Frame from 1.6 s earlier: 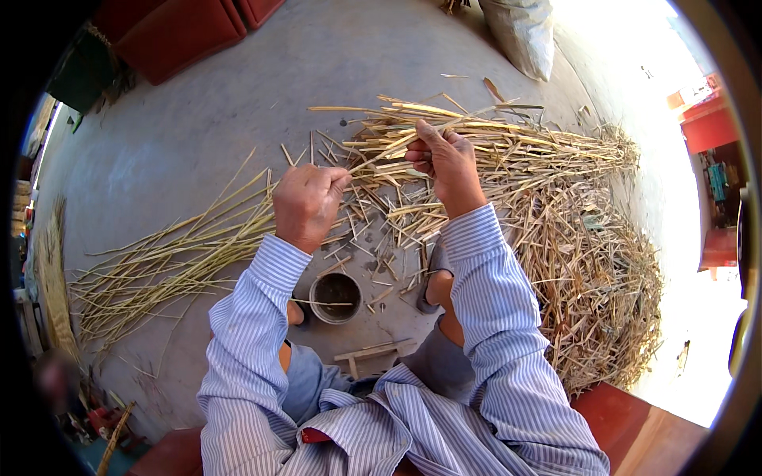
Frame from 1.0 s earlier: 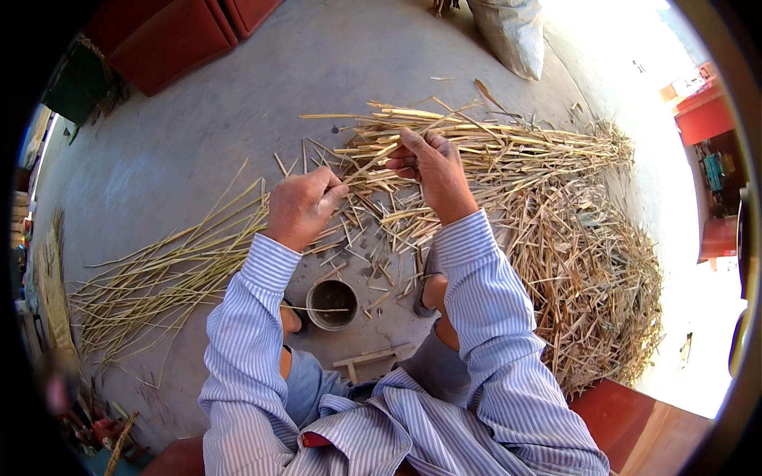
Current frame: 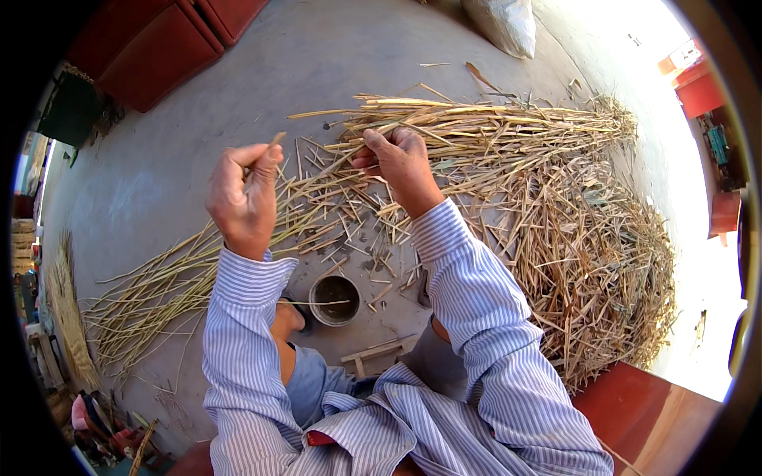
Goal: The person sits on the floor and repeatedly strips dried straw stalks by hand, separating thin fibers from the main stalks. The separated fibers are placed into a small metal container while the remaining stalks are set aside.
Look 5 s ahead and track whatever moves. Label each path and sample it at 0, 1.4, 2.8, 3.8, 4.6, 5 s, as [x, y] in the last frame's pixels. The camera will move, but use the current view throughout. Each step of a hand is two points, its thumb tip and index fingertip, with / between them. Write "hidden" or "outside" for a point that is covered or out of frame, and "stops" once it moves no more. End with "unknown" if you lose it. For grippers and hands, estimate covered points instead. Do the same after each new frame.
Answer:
long thin straw stalk: [312, 182] [331, 163] [316, 154] [345, 164] [348, 171] [338, 170]
left hand: [279, 152]/[264, 152] [333, 168]/[326, 165] [304, 158]/[293, 162] [365, 158]/[361, 160] [352, 180]/[342, 178] [324, 167]/[319, 168]
right hand: [370, 131]/[366, 145] [391, 123]/[382, 123] [404, 131]/[400, 141] [397, 127]/[377, 131] [400, 116]/[387, 131] [400, 116]/[388, 131]

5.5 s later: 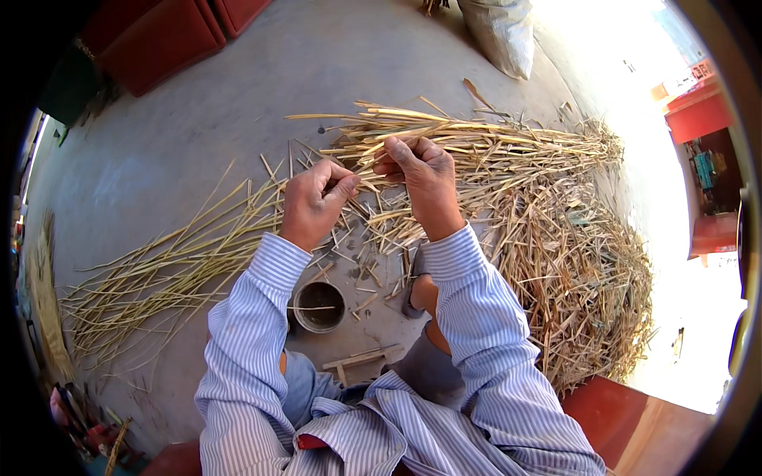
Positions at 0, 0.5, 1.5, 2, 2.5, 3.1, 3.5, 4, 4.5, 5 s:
long thin straw stalk: [358, 174] [340, 177] [286, 207] [251, 221] [240, 228] [192, 184] stops
long leafy straw stalk: hidden hidden hidden hidden hidden hidden hidden [427, 220] [439, 193] [415, 226]
left hand: [355, 178]/[348, 181] [326, 162]/[320, 169] [354, 196]/[342, 193] [312, 211]/[306, 209] [258, 229]/[255, 223] [298, 315]/[291, 307] [322, 326]/[325, 315] [361, 296]/[361, 291] [332, 325]/[330, 322] [321, 318]/[321, 319]
right hand: [395, 139]/[387, 148] [387, 141]/[381, 150] [441, 126]/[435, 136] [463, 131]/[459, 137] [355, 158]/[355, 165] [271, 182]/[275, 184] [406, 223]/[407, 230] [422, 212]/[417, 215] [439, 188]/[433, 194] [412, 219]/[408, 226]

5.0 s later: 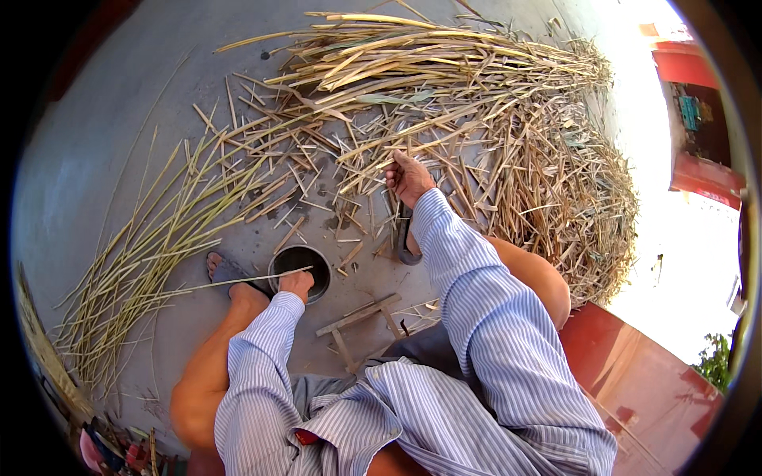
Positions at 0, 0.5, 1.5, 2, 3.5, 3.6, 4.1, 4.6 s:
long leafy straw stalk: [402, 158] [337, 155] [348, 105] [380, 73] [389, 45] [397, 46] [352, 66] [345, 80]
left hand: [303, 279]/[303, 279] [291, 193]/[291, 179] [111, 114]/[112, 139] [151, 195]/[116, 228] [92, 216]/[63, 211] [121, 190]/[84, 185] [103, 99]/[67, 100] [221, 142]/[199, 156]
right hand: [398, 149]/[393, 159] [317, 144]/[309, 163] [383, 82]/[366, 81] [403, 54]/[387, 56] [442, 28]/[413, 39] [445, 24]/[413, 39] [397, 36]/[373, 67] [384, 55]/[357, 65]

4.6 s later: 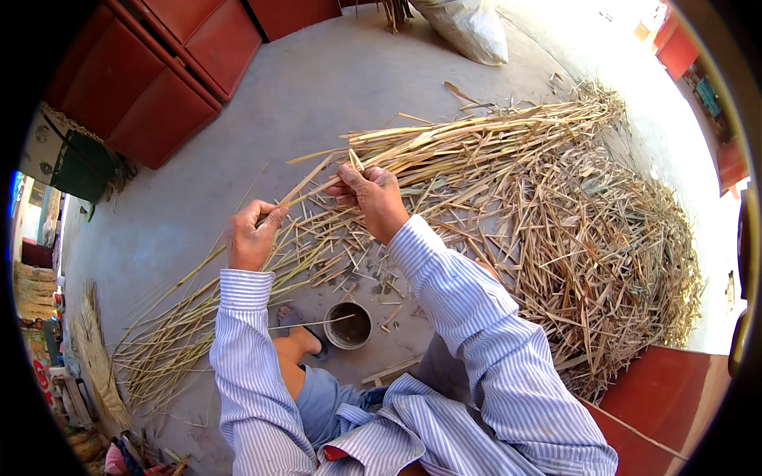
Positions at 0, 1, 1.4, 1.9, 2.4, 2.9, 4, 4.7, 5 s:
long leafy straw stalk: [333, 181] [346, 168] [336, 184] [343, 190] [338, 192] [340, 187] [333, 205] [323, 202] [308, 198]
left hand: [284, 209]/[275, 216] [272, 230]/[260, 235] [240, 207]/[231, 210] [270, 197]/[262, 193] [277, 184]/[268, 182] [315, 219]/[304, 221] [321, 229]/[321, 230] [293, 235]/[285, 230] [284, 230]/[273, 228]
right hand: [344, 166]/[338, 173] [438, 123]/[428, 124] [401, 133]/[394, 142] [395, 138]/[390, 149] [370, 151]/[365, 165] [368, 150]/[365, 156] [356, 165]/[349, 162] [379, 146]/[370, 148] [361, 154]/[356, 158]

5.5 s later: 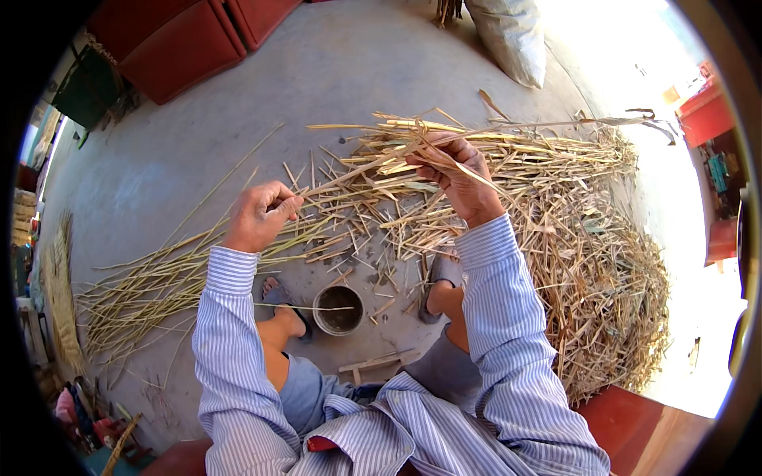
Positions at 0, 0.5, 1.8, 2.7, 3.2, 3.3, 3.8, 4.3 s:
long leafy straw stalk: [351, 176] [357, 185] [344, 193] [376, 181] [371, 190] [385, 179] [385, 186] [394, 180]
left hand: [302, 199]/[296, 200] [279, 155]/[276, 155] [296, 167]/[275, 158] [369, 188]/[361, 182] [335, 168]/[315, 152] [380, 182]/[364, 171] [364, 198]/[356, 201] [394, 181]/[387, 181]
right hand: [431, 142]/[426, 140] [422, 149]/[416, 150] [407, 150]/[400, 155] [419, 155]/[412, 152] [441, 152]/[436, 155] [437, 151]/[431, 154] [468, 145]/[458, 148] [448, 151]/[432, 158]

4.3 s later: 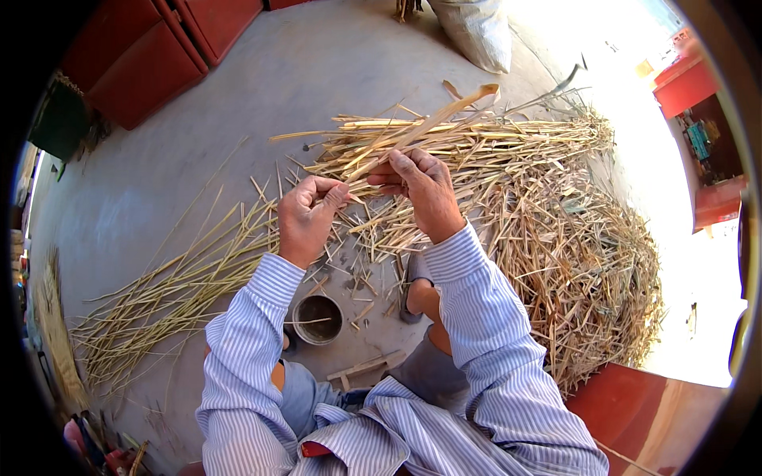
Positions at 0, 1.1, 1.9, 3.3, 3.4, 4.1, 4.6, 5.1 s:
long leafy straw stalk: [345, 187] [329, 203] [249, 266] hidden hidden hidden hidden hidden
thick dry straw stalk: hidden hidden hidden hidden hidden [450, 252] [364, 183] [334, 180]
left hand: [345, 188]/[340, 189] [324, 210]/[315, 218] [317, 246]/[310, 249] [299, 295]/[294, 280] [301, 294]/[296, 277] [302, 301]/[300, 283] [350, 260]/[351, 238] [235, 222]/[221, 216]
right hand: [397, 150]/[383, 159] [387, 164]/[391, 158] [521, 165]/[514, 162] [434, 251]/[423, 242] [473, 248]/[469, 242] [442, 238]/[444, 246] [354, 178]/[344, 187] [337, 164]/[330, 171]

